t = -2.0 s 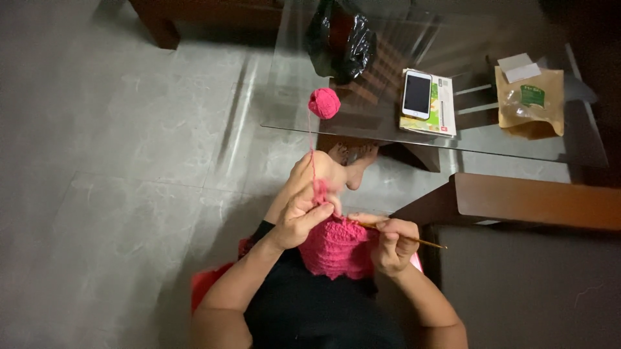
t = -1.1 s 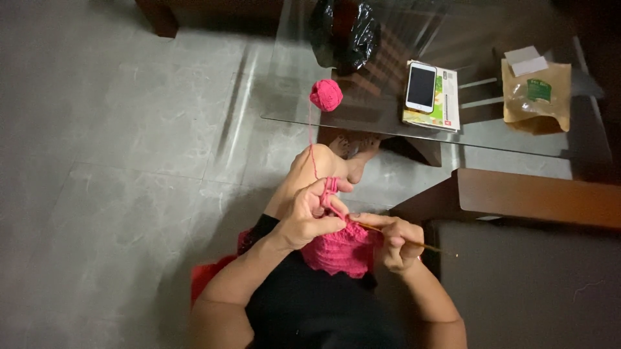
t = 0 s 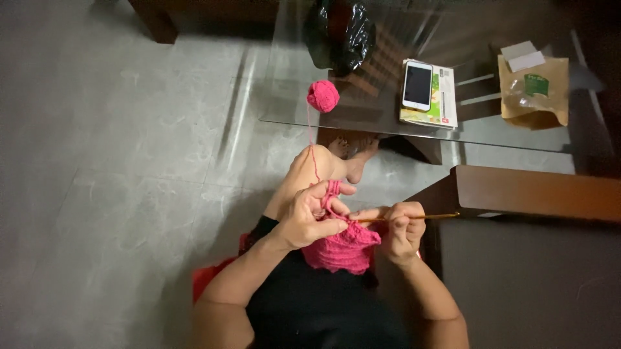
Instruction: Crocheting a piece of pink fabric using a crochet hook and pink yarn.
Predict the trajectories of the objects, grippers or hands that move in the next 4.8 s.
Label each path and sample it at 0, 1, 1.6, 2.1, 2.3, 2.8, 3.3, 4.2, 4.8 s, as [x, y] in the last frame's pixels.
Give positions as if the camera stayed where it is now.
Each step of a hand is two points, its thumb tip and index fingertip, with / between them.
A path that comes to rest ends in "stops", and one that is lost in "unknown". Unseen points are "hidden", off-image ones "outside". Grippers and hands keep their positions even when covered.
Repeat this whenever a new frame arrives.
gold crochet hook: [403, 218] [370, 221] [390, 220] [398, 228] [400, 228] [409, 223] [400, 210] [395, 205] [375, 191]
pink crocheted fabric: [341, 248] [343, 245] [341, 244] [340, 245] [344, 244] [342, 250] [337, 259] [367, 236] [357, 239]
left hand: [347, 229]/[352, 193] [345, 209]/[308, 150] [347, 221]/[316, 147] [344, 220]/[330, 156] [345, 220]/[346, 166] [354, 232]/[358, 177] [352, 239]/[368, 193] [307, 200]/[298, 209] [346, 232]/[315, 139]
right hand: [411, 221]/[392, 232] [351, 220]/[349, 210] [388, 220]/[374, 212] [398, 230]/[383, 223] [400, 229]/[389, 225] [402, 223]/[391, 233] [393, 211]/[386, 216] [394, 195]/[387, 204] [379, 181]/[374, 189]

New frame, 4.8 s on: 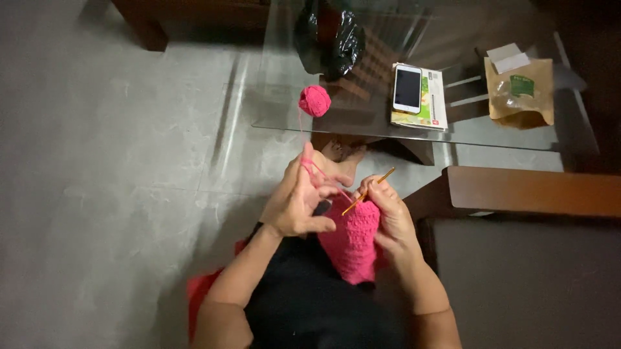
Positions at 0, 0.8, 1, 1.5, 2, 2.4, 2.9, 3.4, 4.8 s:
gold crochet hook: [368, 192] [367, 197] [383, 195] [389, 222] [388, 198] [388, 195] [388, 199] [389, 198] [392, 218]
pink crocheted fabric: [351, 240] [346, 242] [340, 240] [341, 252] [322, 250] [309, 248] [309, 249] [308, 249] [330, 248]
left hand: [340, 234]/[307, 143] [335, 252]/[332, 156] [356, 228]/[328, 158] [362, 229]/[358, 183] [349, 231]/[349, 182] [341, 225]/[349, 191] [338, 225]/[350, 187] [336, 229]/[348, 189] [342, 210]/[341, 176]
right hand: [371, 182]/[366, 190] [370, 187]/[362, 195] [387, 187]/[378, 192] [386, 229]/[382, 220] [393, 195]/[380, 199] [388, 191]/[376, 197] [380, 196]/[373, 201] [384, 194]/[377, 199] [382, 216]/[375, 213]

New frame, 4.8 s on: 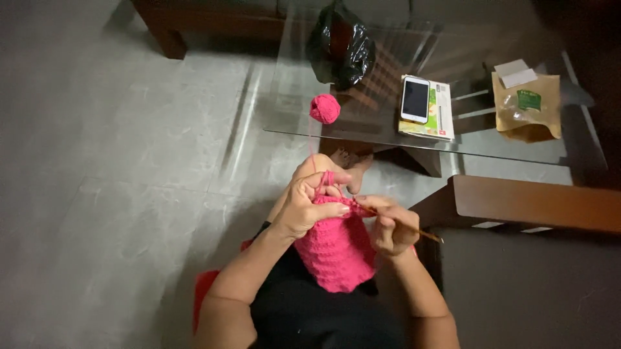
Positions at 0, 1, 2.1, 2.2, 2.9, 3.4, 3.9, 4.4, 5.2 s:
gold crochet hook: [396, 221] [375, 197] [406, 226] [407, 223] [379, 210] [360, 217] [405, 223] [409, 218] [411, 231]
left hand: [347, 213]/[347, 180] [347, 210]/[324, 144] [351, 217]/[339, 147] [349, 221]/[343, 156] [354, 211]/[343, 161] [354, 210]/[342, 158] [353, 215]/[347, 166] [352, 226]/[359, 189] [351, 226]/[359, 180]
right hand: [385, 218]/[379, 216] [381, 190]/[372, 191] [404, 229]/[385, 230] [406, 227]/[385, 230] [364, 209]/[368, 206] [349, 223]/[350, 220] [403, 223]/[394, 217] [412, 215]/[399, 221] [408, 229]/[394, 237]

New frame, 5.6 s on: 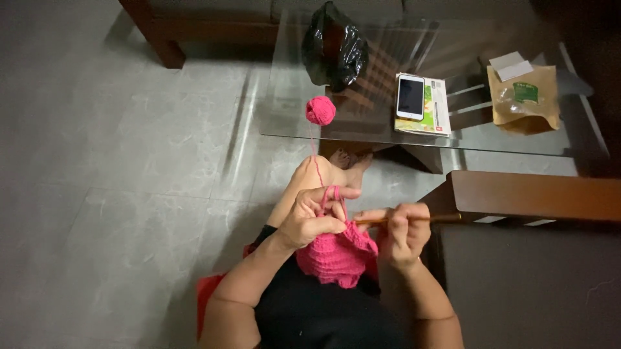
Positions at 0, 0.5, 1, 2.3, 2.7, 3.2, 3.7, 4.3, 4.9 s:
gold crochet hook: [406, 220] [373, 206] [379, 193] [380, 201] [373, 219] [394, 226] [405, 241] [404, 243] [410, 249]
pink crocheted fabric: [337, 254] [344, 241] [336, 240] [352, 244] [348, 247] [343, 253] [337, 253] [335, 255] [332, 257]
left hand: [348, 228]/[358, 193] [353, 207]/[349, 166] [326, 206]/[335, 200] [343, 248]/[334, 152] [356, 208]/[319, 156] [351, 221]/[353, 207] [353, 225]/[345, 166] [351, 227]/[358, 184] [350, 224]/[359, 185]
right hand: [407, 216]/[397, 226] [358, 205]/[361, 204] [381, 184]/[378, 189] [386, 194]/[381, 196] [355, 218]/[358, 214] [390, 228]/[383, 220] [396, 242]/[385, 236] [394, 242]/[388, 249] [403, 254]/[392, 256]

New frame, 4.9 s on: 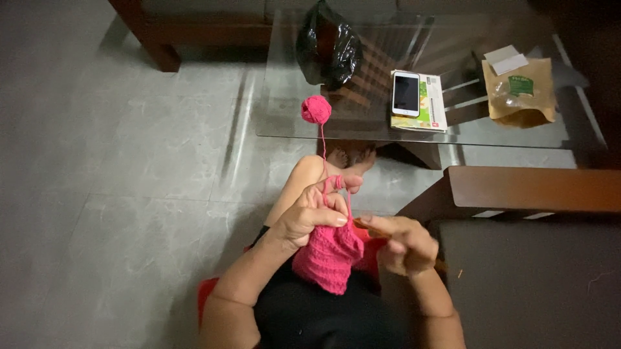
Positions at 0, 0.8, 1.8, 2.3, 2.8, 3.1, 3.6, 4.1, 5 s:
gold crochet hook: [406, 244] [375, 199] [374, 197] [367, 210] [386, 187] [386, 191] [372, 222] [395, 191] [369, 227]
pink crocheted fabric: [329, 255] [349, 234] [351, 244] [326, 240] [330, 242] [310, 241] [308, 237] [318, 243] [315, 241]
left hand: [346, 221]/[355, 182] [361, 207]/[351, 176] [349, 234]/[331, 159] [357, 215]/[343, 163] [348, 222]/[343, 166] [340, 223]/[342, 169] [334, 208]/[338, 164] [343, 217]/[344, 171] [328, 203]/[334, 170]
right hand: [399, 250]/[388, 252] [365, 196]/[363, 201] [374, 184]/[373, 190] [362, 225]/[364, 210] [389, 183]/[382, 186] [382, 186]/[379, 192] [365, 226]/[356, 228] [395, 184]/[391, 191] [352, 224]/[351, 231]

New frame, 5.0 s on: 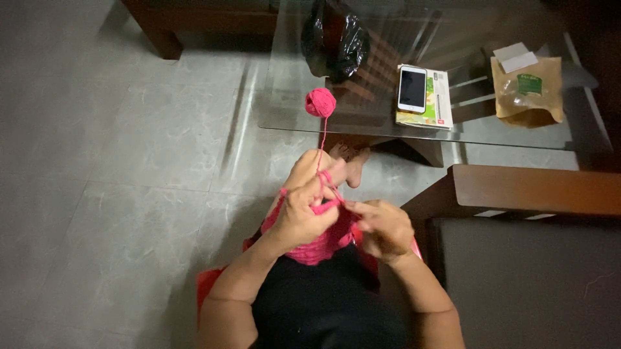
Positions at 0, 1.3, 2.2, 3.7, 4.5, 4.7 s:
gold crochet hook: [374, 225] [387, 214] [389, 204] [378, 227] [411, 230] [409, 218]
pink crocheted fabric: [318, 238] [320, 245] [338, 239] [342, 258] [333, 255] [332, 254]
left hand: [333, 200]/[340, 167] [334, 207]/[343, 164] [333, 192]/[336, 189] [356, 225]/[337, 145] [351, 234]/[348, 152] [348, 231]/[350, 158]
right hand: [356, 222]/[356, 228] [376, 201]/[373, 215] [396, 195]/[391, 197] [373, 238]/[366, 238] [405, 222]/[400, 236] [412, 210]/[405, 222]

